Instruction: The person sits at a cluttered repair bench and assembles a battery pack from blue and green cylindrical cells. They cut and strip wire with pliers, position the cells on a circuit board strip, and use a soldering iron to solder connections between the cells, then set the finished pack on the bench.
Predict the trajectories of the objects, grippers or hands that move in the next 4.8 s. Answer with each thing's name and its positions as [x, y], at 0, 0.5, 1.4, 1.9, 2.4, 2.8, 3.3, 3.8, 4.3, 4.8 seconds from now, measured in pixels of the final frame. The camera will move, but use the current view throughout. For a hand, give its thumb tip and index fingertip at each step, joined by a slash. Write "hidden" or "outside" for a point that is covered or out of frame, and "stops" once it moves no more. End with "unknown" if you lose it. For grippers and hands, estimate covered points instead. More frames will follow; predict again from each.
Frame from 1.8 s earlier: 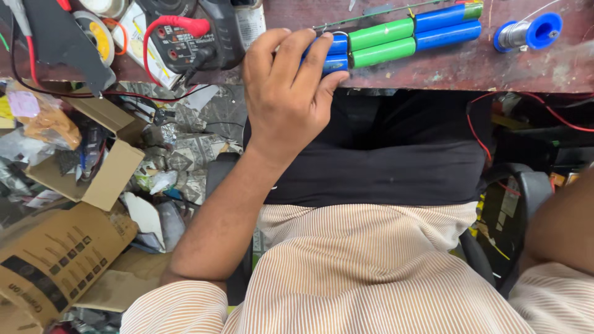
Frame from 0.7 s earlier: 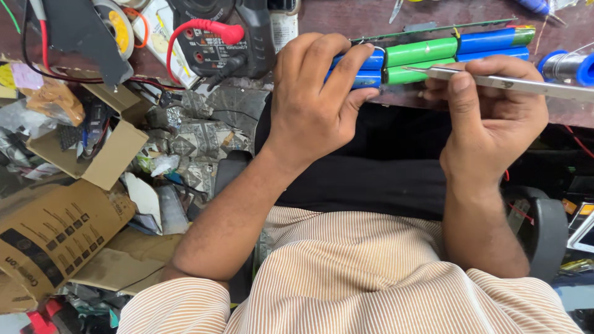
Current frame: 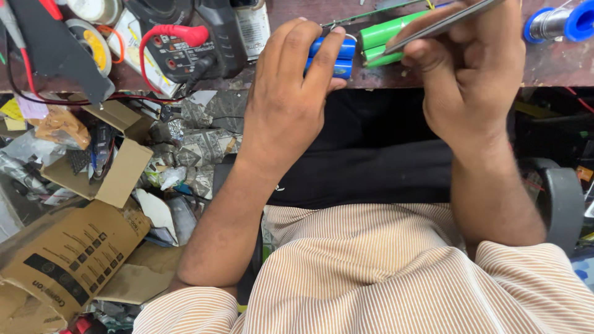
pair of blue battery cells: [331, 57] [342, 61] [343, 67] [341, 65] [338, 65] [337, 64] [344, 62] [347, 67] [346, 68] [335, 68]
metal tweezers: [436, 28] [443, 98] [404, 95] [409, 116] [392, 128] [377, 134] [464, 88] [425, 62] [424, 66] [427, 78]
left hand: [338, 84]/[335, 35] [351, 78]/[346, 39] [354, 78]/[349, 36] [352, 84]/[341, 41] [351, 85]/[342, 39] [348, 88]/[339, 36] [360, 79]/[342, 38] [354, 84]/[341, 43] [350, 91]/[341, 45] [345, 97]/[334, 41]
right hand: [417, 37]/[451, 13] [440, 80]/[437, 85] [403, 84]/[394, 76] [398, 114]/[401, 98] [372, 111]/[379, 110] [366, 106]/[368, 115] [477, 82]/[468, 60] [448, 45]/[448, 48] [445, 49]/[448, 59] [448, 64]/[450, 72]

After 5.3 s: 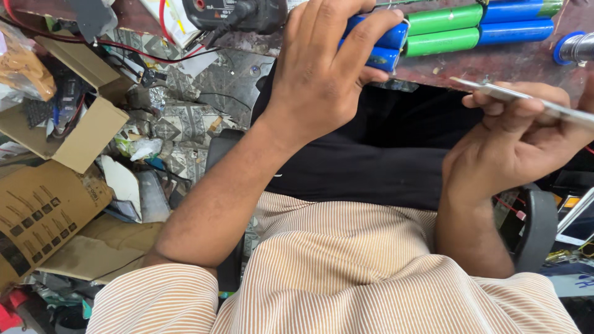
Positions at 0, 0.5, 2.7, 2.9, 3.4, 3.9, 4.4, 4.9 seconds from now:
pair of blue battery cells: [382, 45] [385, 36] [331, 36] [331, 32] [337, 31] [340, 36] [341, 38] [355, 37]
metal tweezers: [529, 100] [508, 54] outside stops
left hand: [391, 65]/[391, 13] [389, 57]/[393, 1] [347, 54]/[332, 3] [344, 53]/[331, 1] [353, 54]/[333, 2] [354, 62]/[333, 7] [356, 67]/[332, 8] [366, 61]/[350, 4]
right hand: [522, 99]/[572, 91] [508, 55]/[565, 38] unknown

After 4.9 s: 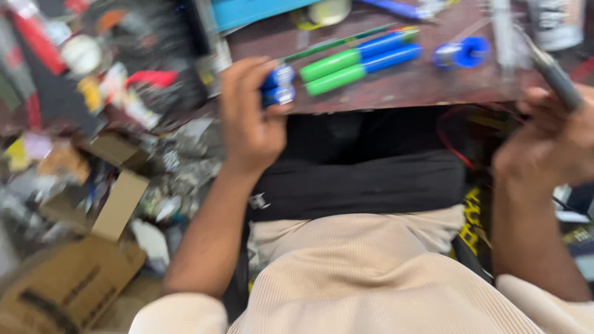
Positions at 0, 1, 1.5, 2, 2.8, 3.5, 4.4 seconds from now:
pair of blue battery cells: [277, 85] [291, 85] [291, 85] [294, 85] [292, 86] [283, 90] [283, 90]
soldering iron: [555, 79] [385, 121] [383, 128] [388, 128] [446, 112] [574, 91] [569, 95]
left hand: [288, 102]/[268, 63] [308, 104]/[289, 62] [307, 105]/[288, 62] [309, 104]/[290, 61] [306, 106]/[287, 63] [301, 105]/[276, 72] [303, 107]/[277, 72]
right hand: [589, 104]/[553, 98] [374, 126]/[390, 113] [365, 131]/[383, 120] [371, 131]/[385, 118] [443, 112]/[460, 103] [577, 58]/[577, 74] [568, 62]/[572, 74]

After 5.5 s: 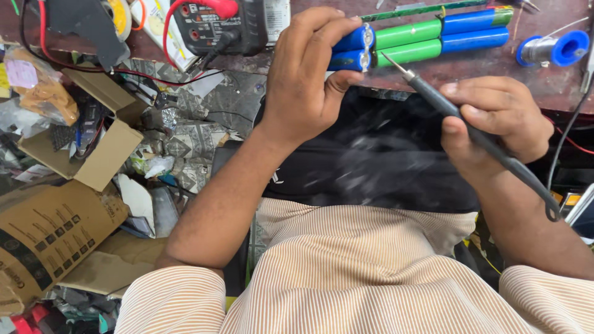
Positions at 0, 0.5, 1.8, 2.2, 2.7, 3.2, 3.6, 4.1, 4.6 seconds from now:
pair of blue battery cells: [350, 49] [350, 48] [347, 43] [343, 36] [339, 34] [339, 26] [347, 42] [333, 37] [333, 37]
green and blue cell pack: [441, 36] [441, 36] [441, 36] [441, 35] [452, 39] [451, 43] [443, 49] stops
soldering iron: [459, 121] [448, 117] [444, 60] [405, 61] [467, 73] [467, 81] outside [548, 191] [410, 131]
left hand: [366, 74]/[351, 19] [366, 74]/[353, 19] [348, 59]/[351, 19] [344, 60]/[348, 10] [386, 60]/[397, 26] [381, 55]/[403, 37] [366, 63]/[383, 50] [423, 146]/[423, 125] [406, 129]/[417, 118]
right hand: [444, 118]/[471, 111] [426, 112]/[453, 107] [381, 84]/[422, 95] [373, 72]/[396, 86] [396, 81]/[446, 95] [398, 87]/[444, 102] [548, 136]/outside [531, 163]/[555, 162] [521, 94]/[533, 101]

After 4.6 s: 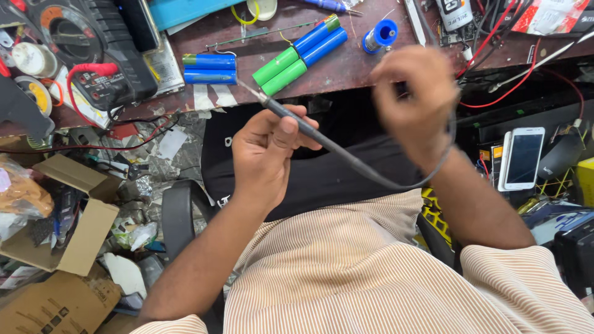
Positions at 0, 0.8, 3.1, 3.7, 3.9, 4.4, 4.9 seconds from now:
metal tweezers: [415, 20] [473, 8] hidden [345, 109] [327, 125] [314, 122] [320, 124]
soldering iron: [302, 125] [333, 131] [283, 119] [291, 143] [287, 145] [284, 139] [289, 139]
left hand: [294, 124]/[306, 113] [321, 132]/[337, 122] [259, 110]/[279, 101] [285, 142]/[300, 134] [279, 145]/[298, 141] [279, 139]/[297, 137] [283, 138]/[299, 135]
right hand: [380, 72]/[386, 74] [467, 13]/[458, 16] outside [316, 94]/[338, 95] [302, 101]/[324, 112] [296, 102]/[318, 111] [300, 103]/[324, 112]

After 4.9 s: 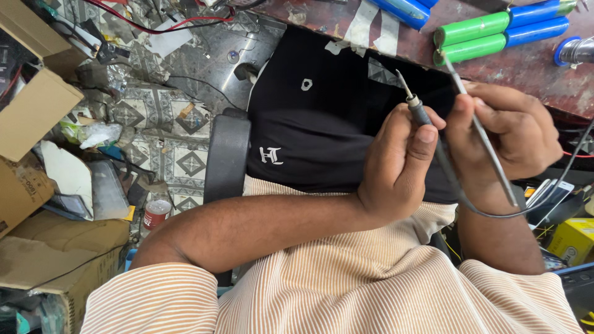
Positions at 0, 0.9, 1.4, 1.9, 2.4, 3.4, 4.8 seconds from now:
metal tweezers: [480, 130] [517, 119] [499, 114] [495, 114] [517, 106] hidden [547, 65]
soldering iron: [428, 130] [440, 148] [442, 148] [444, 147] [446, 146] [470, 158] outside
left hand: [430, 128]/[436, 128] [446, 150]/[447, 147] [449, 149]/[449, 146] [449, 150]/[449, 149] [453, 150]/[452, 149] [469, 163]/[480, 157] [436, 151]/[423, 156]
right hand: [458, 90]/[479, 113] [484, 80]/[501, 99] [469, 71]/[487, 92] [463, 67]/[483, 94] [486, 67]/[494, 82] [590, 61]/outside outside

